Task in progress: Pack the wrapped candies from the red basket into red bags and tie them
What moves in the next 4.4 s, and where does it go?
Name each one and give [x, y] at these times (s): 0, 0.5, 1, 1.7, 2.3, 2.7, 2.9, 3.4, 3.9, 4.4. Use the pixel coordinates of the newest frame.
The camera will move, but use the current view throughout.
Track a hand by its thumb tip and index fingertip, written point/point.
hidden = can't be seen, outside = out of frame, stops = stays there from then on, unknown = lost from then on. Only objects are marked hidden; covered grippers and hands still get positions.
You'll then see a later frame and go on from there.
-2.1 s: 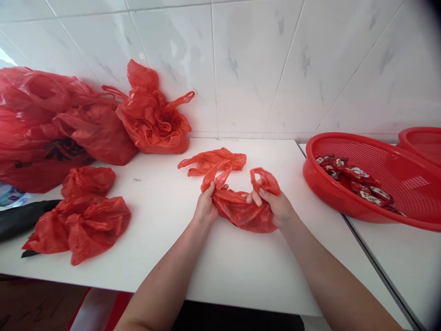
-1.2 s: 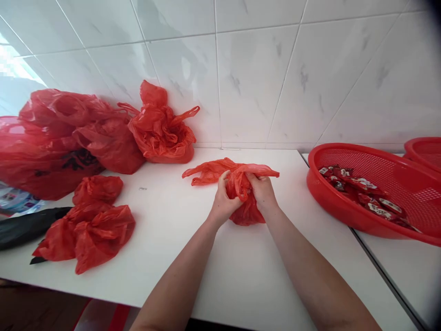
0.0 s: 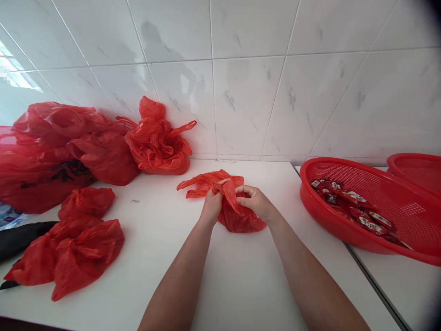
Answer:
left hand: [229, 188]/[232, 182] [226, 192]/[227, 191] [238, 198]/[243, 193] [227, 199]/[238, 190] [226, 200]/[234, 193] [225, 195]/[228, 190] [219, 190]/[221, 185] [203, 187]/[209, 186] [205, 185]/[210, 198] [211, 181]/[219, 183]
right hand: [236, 199]/[233, 195] [234, 205]/[229, 203] [244, 194]/[239, 189] [239, 197]/[235, 194] [247, 189]/[244, 184] [250, 190]/[251, 182] [253, 187]/[256, 182] [265, 183]/[269, 181] unknown

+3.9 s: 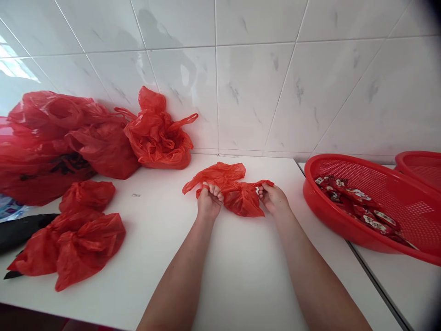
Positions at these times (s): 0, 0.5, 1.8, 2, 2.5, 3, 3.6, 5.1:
red plastic bag: [243, 200] [242, 199] [245, 208] [246, 213] [251, 214] [248, 212] [247, 212] [243, 208]
left hand: [206, 180]/[212, 193] [213, 177]/[222, 179] [225, 180]/[227, 174] [240, 185]/[247, 175] [252, 198]/[248, 189] [240, 194]/[246, 190] [235, 195]/[241, 197] [232, 205]/[229, 207]

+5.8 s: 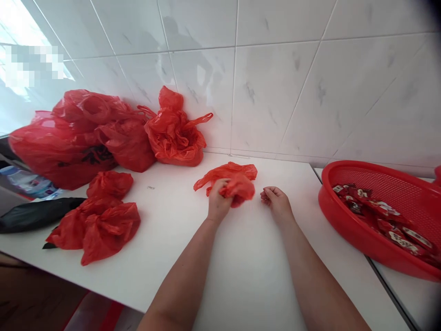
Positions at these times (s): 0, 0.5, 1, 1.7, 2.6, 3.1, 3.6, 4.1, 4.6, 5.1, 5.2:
red plastic bag: [239, 190] [144, 186] [145, 190] stops
red plastic bag: [226, 173] [226, 173] [226, 173] [226, 173] [239, 184] [247, 194] [248, 189] [260, 196] [252, 204] [252, 208] [255, 205]
left hand: [231, 192]/[233, 187] [146, 187]/[133, 186] [187, 183]/[172, 172] [235, 194]/[229, 180] [235, 199]/[240, 200] [238, 203]/[239, 188] [211, 192]/[214, 192] [239, 197]/[231, 202] [211, 180]/[205, 182] unknown
right hand: [265, 189]/[265, 191] [263, 189]/[263, 191] [259, 203]/[258, 204] [385, 196]/[404, 198] [261, 199]/[265, 211] [253, 203]/[250, 203] [285, 190]/[287, 196] [251, 201]/[245, 198] [258, 197]/[264, 197] [258, 215]/[258, 210] [261, 220]/[258, 215]

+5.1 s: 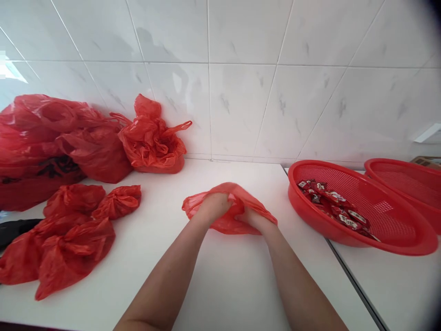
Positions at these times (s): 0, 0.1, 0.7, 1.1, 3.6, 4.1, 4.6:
right hand: [239, 215]/[238, 210] [241, 219]/[239, 215] [253, 188]/[248, 199] [241, 201]/[238, 200] [309, 199]/[312, 208] unknown

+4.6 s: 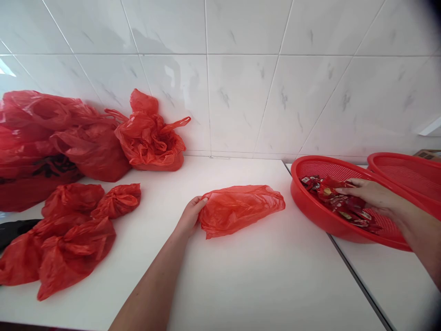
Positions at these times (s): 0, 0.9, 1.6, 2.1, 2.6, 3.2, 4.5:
red plastic bag: [238, 209] [235, 217] [236, 215] [237, 214] [236, 210] [236, 202] [243, 201]
handful of wrapped candies: [338, 193] [241, 200] [234, 202] [235, 199] [229, 207] [230, 199] hidden
left hand: [207, 199]/[209, 202] [211, 199]/[216, 203] [211, 200]/[210, 207] [210, 200]/[211, 206] [209, 199]/[209, 205] [199, 197]/[194, 185] unknown
right hand: [334, 189]/[337, 183] [243, 192]/[246, 192] [241, 195]/[243, 193] [244, 186]/[248, 184] [238, 198]/[237, 191] [280, 186]/[279, 182] [267, 220]/[259, 192]

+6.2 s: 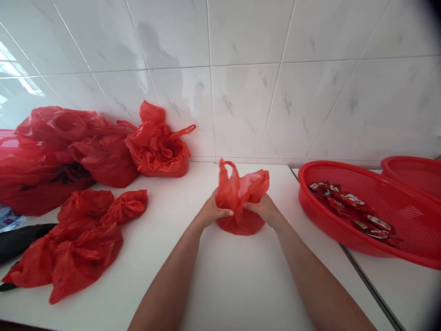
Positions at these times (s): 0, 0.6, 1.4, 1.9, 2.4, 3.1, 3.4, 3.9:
red plastic bag: [241, 204] [242, 207] [241, 217] [240, 223] [242, 226] stops
left hand: [235, 212]/[233, 194] [233, 200]/[235, 199] [224, 198]/[230, 199] [237, 203]/[238, 206] [242, 205]/[239, 197] [229, 199]/[231, 196] [236, 201]/[242, 203] [240, 205]/[246, 207]
right hand: [243, 203]/[242, 191] [246, 195]/[244, 198] [250, 195]/[255, 204] [234, 204]/[234, 211] unknown

